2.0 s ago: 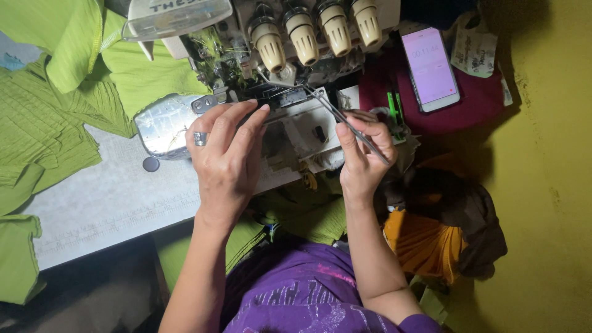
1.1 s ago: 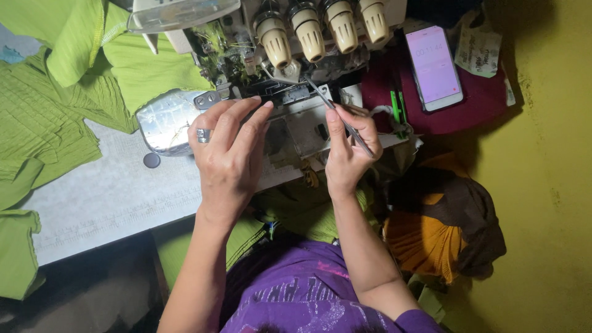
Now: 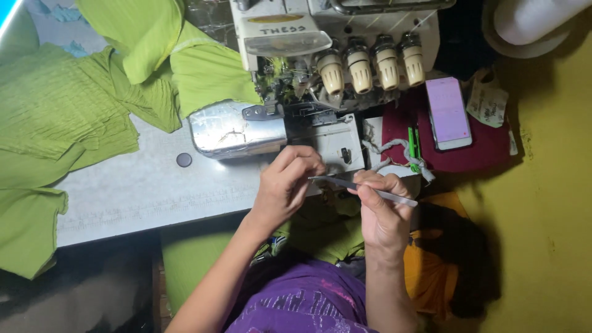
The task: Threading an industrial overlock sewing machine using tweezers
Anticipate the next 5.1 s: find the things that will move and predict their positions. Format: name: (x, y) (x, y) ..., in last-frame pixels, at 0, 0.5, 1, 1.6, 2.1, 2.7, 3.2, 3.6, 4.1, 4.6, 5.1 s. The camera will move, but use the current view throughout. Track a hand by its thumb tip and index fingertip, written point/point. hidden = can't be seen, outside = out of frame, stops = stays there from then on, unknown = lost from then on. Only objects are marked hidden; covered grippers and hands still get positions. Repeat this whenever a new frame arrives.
metal tweezers: (365, 190) (366, 203) (357, 198) (345, 155) (339, 151) (338, 150) (336, 151) (337, 155) (355, 189) (406, 131) (438, 95)
thin green sewing thread: (310, 174) (310, 168) (303, 167) (260, 148) (264, 142) (260, 143) (259, 144) (259, 146) (307, 140) (312, 148) (312, 148)
left hand: (318, 165)/(323, 169) (307, 171)/(311, 174) (307, 173)/(312, 168) (193, 180)/(199, 175) (199, 175)/(206, 172) (195, 176)/(203, 172) (197, 177)/(204, 172) (197, 179)/(205, 174) (302, 173)/(303, 156) (312, 180)/(317, 182) (315, 177)/(320, 176)
right hand: (361, 190)/(369, 189) (352, 202)/(370, 202) (344, 195)/(358, 200) (330, 145)/(335, 151) (329, 143)/(332, 147) (325, 143)/(331, 147) (324, 142)/(327, 145) (323, 149)/(325, 152) (349, 192)/(360, 191) (470, 53)/(462, 40) (425, 68)/(423, 39)

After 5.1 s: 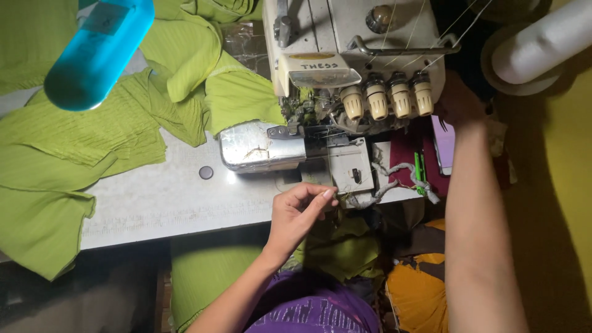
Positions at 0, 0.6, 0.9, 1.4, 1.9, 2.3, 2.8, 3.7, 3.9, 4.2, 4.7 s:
metal tweezers: (442, 123) (440, 125) (452, 127) (405, 210) (373, 171) (402, 240) (380, 188) (378, 176) (377, 181) (375, 193) (425, 197)
thin green sewing thread: (329, 165) (332, 157) (331, 153) (334, 158) (352, 213) (357, 226) (324, 155) (329, 158) (329, 155) (327, 155) (332, 160)
left hand: (332, 191)/(336, 191) (336, 184)/(340, 180) (338, 174)/(343, 174) (345, 180)/(351, 179) (359, 238)/(366, 229) (349, 219)/(356, 206) (333, 201)/(332, 201) (335, 191)/(339, 188) (336, 192)/(340, 172) (335, 189)/(344, 170) (340, 188)/(340, 190)
right hand: (430, 99)/(428, 73) (414, 83)/(417, 77) (474, 81)/(456, 79) (401, 208)/(401, 200) (337, 183)/(335, 171) (356, 238)/(363, 222) (342, 187)/(349, 180) (375, 166)/(344, 185) (365, 170)/(341, 198) (346, 185)/(346, 205) (415, 185)/(377, 193)

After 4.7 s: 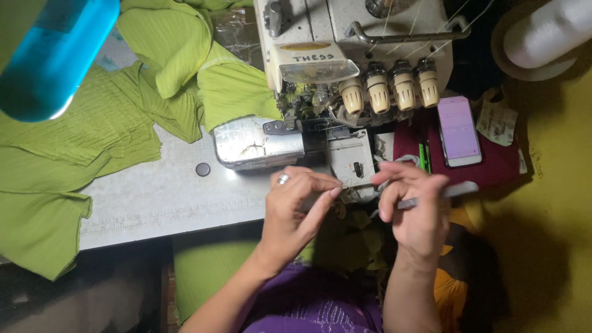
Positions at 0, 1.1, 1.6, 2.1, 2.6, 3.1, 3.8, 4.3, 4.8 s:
metal tweezers: (427, 197) (390, 195) (456, 183) (381, 196) (371, 184) (368, 181) stops
blue gooseneck lamp: (57, 54) (57, 54) (57, 54) (321, 102) (320, 113) (320, 109) stops
thin green sewing thread: (329, 159) (328, 150) (372, 134) hidden hidden hidden hidden hidden hidden
left hand: (338, 188)/(338, 190) (336, 169)/(340, 169) (228, 192)/(229, 174) (274, 149)/(256, 118) (303, 136)/(324, 135) (307, 149)/(322, 136) (317, 149)/(328, 137) (319, 149)/(328, 139) (322, 156)/(329, 141)
right hand: (417, 185)/(378, 192) (378, 190)/(388, 184) (443, 182)/(457, 185) (364, 171)/(354, 171) (358, 161)/(346, 160) (348, 154)/(344, 156) (351, 149)/(362, 172) (348, 152)/(359, 172) (350, 150)/(362, 176)

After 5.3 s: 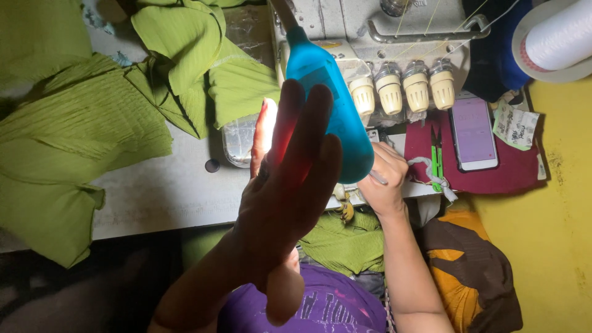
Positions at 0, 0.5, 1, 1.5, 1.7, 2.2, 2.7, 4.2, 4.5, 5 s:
metal tweezers: (377, 177) (381, 175) (377, 179) (389, 172) (385, 183) (378, 186) (385, 185) (360, 159) stops
blue gooseneck lamp: (331, 111) (331, 111) (332, 110) (301, 115) (305, 109) (311, 109) (305, 111) (288, 121) stops
left hand: (327, 159)/(330, 144) (331, 163)/(332, 145) (335, 170)/(335, 141) (282, 170)/(272, 136) (317, 166)/(313, 165) (316, 165)/(310, 180) (324, 171)/(296, 156) (270, 173)/(261, 153) stops
right hand: (359, 148)/(374, 176) (357, 149)/(370, 173) (357, 151)/(375, 178) (372, 171)/(377, 167) (375, 186)/(381, 182) (370, 189)/(376, 183) (370, 182)/(376, 178) (344, 149)/(351, 149) stops

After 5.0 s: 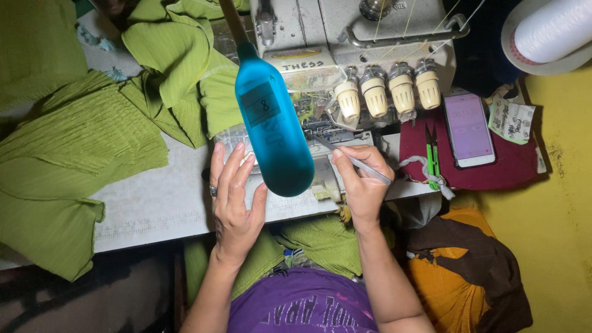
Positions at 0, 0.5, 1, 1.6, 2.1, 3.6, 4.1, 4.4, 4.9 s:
metal tweezers: (352, 160) (354, 160) (354, 158) (346, 168) (341, 164) (476, 132) (460, 152) (448, 165) (425, 192)
right hand: (335, 151)/(342, 151) (334, 149)/(340, 148) (332, 146)/(338, 144) (328, 157)/(336, 155) (327, 154)/(331, 155) (497, 90)/(489, 81) (438, 67)/(431, 73) (473, 62)/(473, 59) (422, 185)/(421, 179)

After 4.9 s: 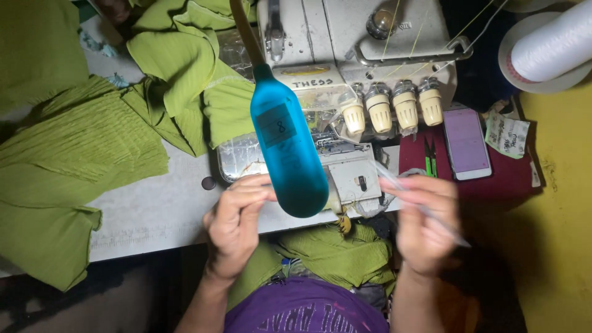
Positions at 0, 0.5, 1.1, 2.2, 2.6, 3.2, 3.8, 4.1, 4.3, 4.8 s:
metal tweezers: (421, 205) (338, 175) (344, 179) (375, 163) (348, 159) (347, 155) (364, 170) (342, 171) (340, 172) (335, 165)
left hand: (262, 201)/(266, 200) (271, 192)/(272, 208) (275, 193)/(273, 207) (275, 197)/(273, 211) (282, 204)/(283, 215) (277, 205)/(280, 206) (281, 203)/(281, 213) (281, 205)/(278, 218) stops
right hand: (418, 199)/(417, 193) (324, 160)/(320, 161) (337, 172)/(336, 173) (369, 156)/(372, 154) (332, 155)/(340, 152) (327, 153)/(332, 148) (347, 166)/(359, 165) (325, 167)/(336, 168) (326, 164)/(333, 168) (324, 157)/(329, 161)

